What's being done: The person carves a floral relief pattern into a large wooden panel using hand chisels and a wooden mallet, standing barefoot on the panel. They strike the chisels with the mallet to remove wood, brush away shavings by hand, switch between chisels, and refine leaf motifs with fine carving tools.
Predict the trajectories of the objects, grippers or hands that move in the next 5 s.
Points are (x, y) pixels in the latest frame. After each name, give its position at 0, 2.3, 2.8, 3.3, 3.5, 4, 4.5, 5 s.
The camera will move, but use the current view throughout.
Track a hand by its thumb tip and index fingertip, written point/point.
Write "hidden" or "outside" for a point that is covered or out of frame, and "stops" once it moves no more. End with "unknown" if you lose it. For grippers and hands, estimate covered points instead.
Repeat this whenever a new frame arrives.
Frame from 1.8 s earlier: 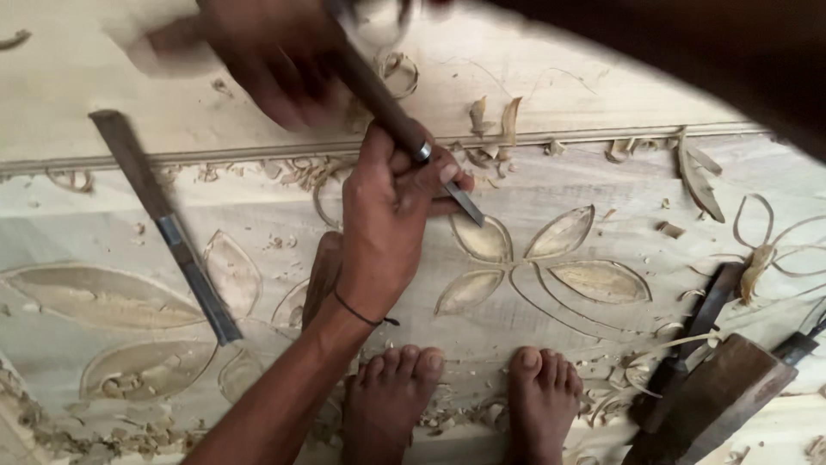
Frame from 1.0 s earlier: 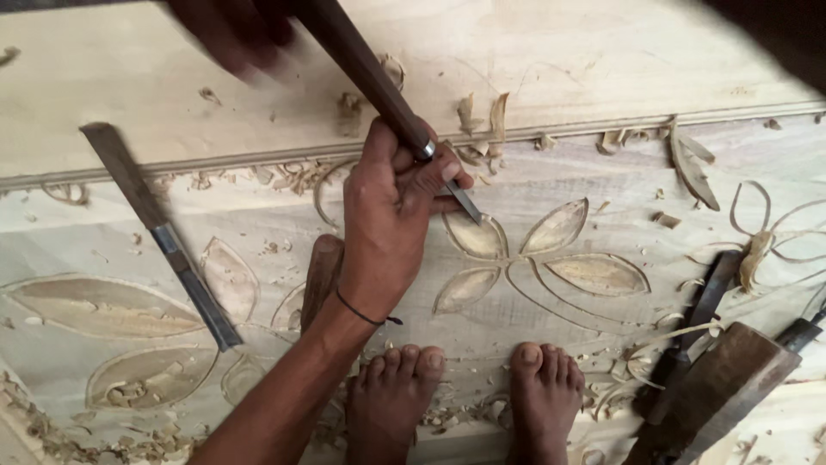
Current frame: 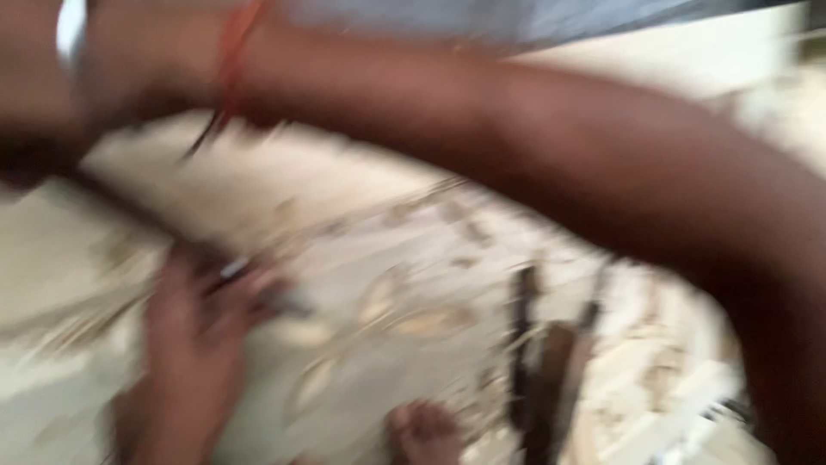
narrow chisel with dark wooden handle: (213, 256) hidden (234, 313) (194, 279) (202, 240) (210, 225) (239, 217) (226, 218)

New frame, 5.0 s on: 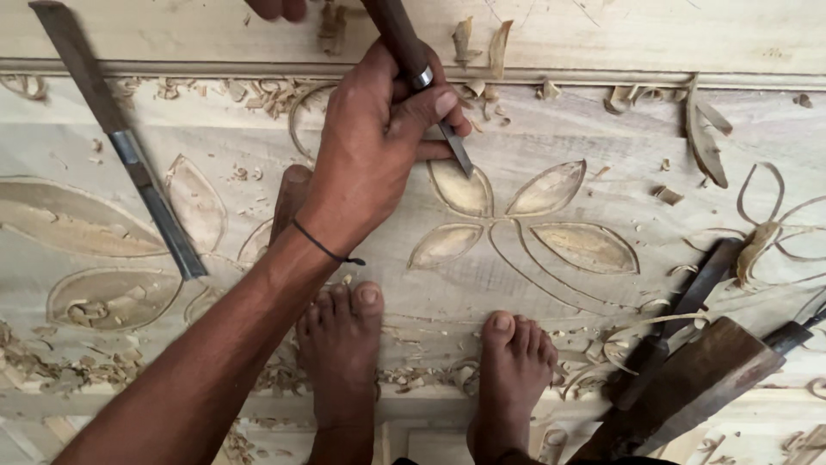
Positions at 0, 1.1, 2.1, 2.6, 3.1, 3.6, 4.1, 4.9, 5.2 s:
narrow chisel with dark wooden handle: (412, 62) (442, 49) (477, 54) (477, 51) (491, 53) (521, 68) (515, 60) (544, 82) (545, 77)
left hand: (448, 89)/(441, 78) (467, 84)/(463, 69) (500, 91)/(492, 82) (499, 88)/(490, 78) (510, 88)/(504, 80) (538, 97)/(525, 92) (531, 96)/(520, 88) (551, 112)/(537, 113) (556, 110)/(539, 108)
right hand: (503, 321)/(497, 334) (501, 331)/(501, 331) (502, 333)/(502, 332) stops

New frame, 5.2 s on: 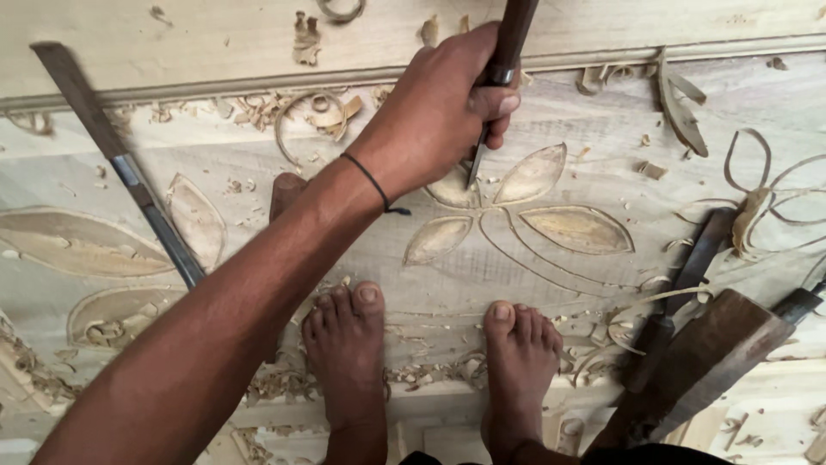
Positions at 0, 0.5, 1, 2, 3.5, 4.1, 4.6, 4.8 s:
narrow chisel with dark wooden handle: (505, 59) (513, 74) (520, 76) (511, 81) (474, 119) (445, 159) (388, 142) (372, 128)
left hand: (520, 90)/(503, 89) (524, 101)/(511, 99) (527, 105)/(512, 109) (523, 114)/(514, 112) (495, 146)/(486, 143) (472, 179)/(471, 182) (442, 164)/(438, 156) (410, 140)/(410, 131)

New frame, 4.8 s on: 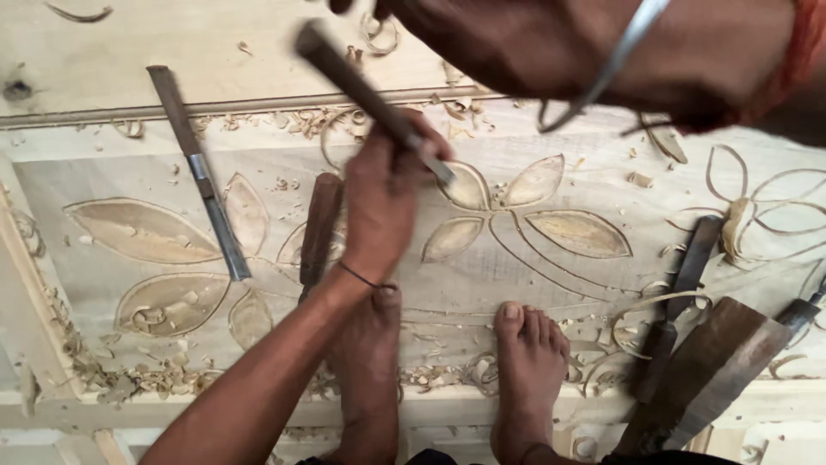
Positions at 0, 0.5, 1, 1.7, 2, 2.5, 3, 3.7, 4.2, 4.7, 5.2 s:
narrow chisel with dark wooden handle: (399, 127) (359, 111) (520, 219) (579, 290) (580, 290) (591, 279) (557, 280) (545, 275) (539, 274) (577, 278) (569, 269)
left hand: (429, 136)/(429, 131) (388, 111)/(393, 96) (480, 221)/(484, 192) (496, 265)/(508, 255) (513, 241)/(524, 251) (525, 228)/(538, 254) (486, 235)/(499, 253) (478, 229)/(488, 247) (476, 229)/(485, 247) (514, 227)/(525, 247) (513, 221)/(525, 240)
right hand: (514, 323)/(513, 316) (510, 322)/(510, 315) (586, 236)/(585, 237) (598, 322)/(593, 292) (591, 318)/(592, 278) (608, 314)/(599, 269) (594, 315)/(580, 273) (586, 311)/(575, 270) (582, 307)/(571, 270) (595, 305)/(583, 267) (588, 299)/(578, 258)

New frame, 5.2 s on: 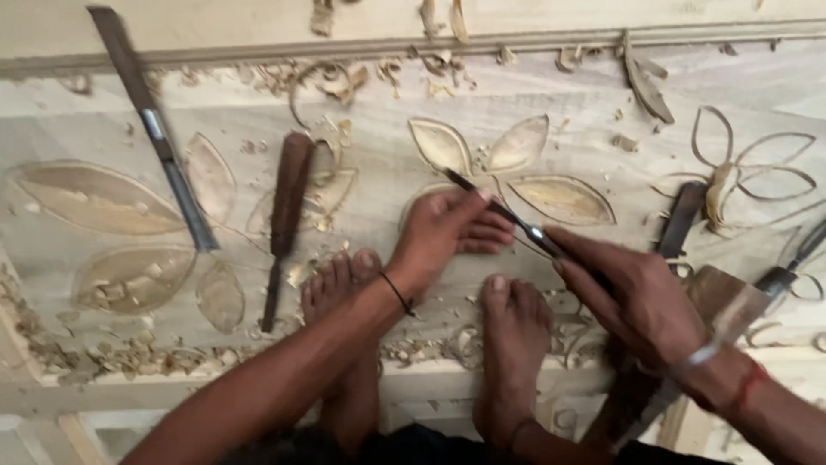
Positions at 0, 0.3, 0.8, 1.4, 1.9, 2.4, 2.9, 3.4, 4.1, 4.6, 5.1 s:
narrow chisel with dark wooden handle: (543, 242) (551, 247) (544, 249) (538, 245) (538, 252) (527, 249) (527, 257) (524, 254) (508, 264) (505, 253) (505, 252)
right hand: (562, 272)/(552, 228) (567, 277)/(560, 234) (558, 282)/(555, 237) (554, 278)/(547, 235) (550, 282)/(546, 239) (543, 283)/(539, 241) (542, 290)/(539, 247) (538, 288)/(535, 245) (510, 274)/(498, 258) (498, 259)/(490, 242) (501, 257)/(493, 241)

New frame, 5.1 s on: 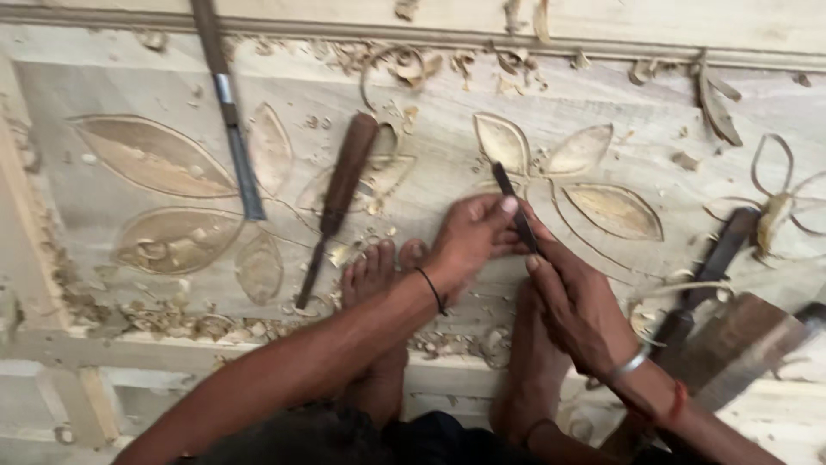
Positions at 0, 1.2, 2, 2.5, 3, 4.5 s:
narrow chisel with dark wooden handle: (537, 256) (501, 240) (477, 257) (470, 254) (470, 251) (511, 270)
left hand: (512, 196)/(527, 213) (481, 212)/(495, 226) (458, 203)/(475, 216) (452, 207)/(468, 218) (451, 203)/(466, 217) (497, 193)/(512, 213)
right hand: (534, 260)/(525, 244) (501, 265)/(484, 266) (483, 236)/(465, 267) (481, 235)/(462, 266) (481, 232)/(463, 264) (505, 228)/(491, 260)

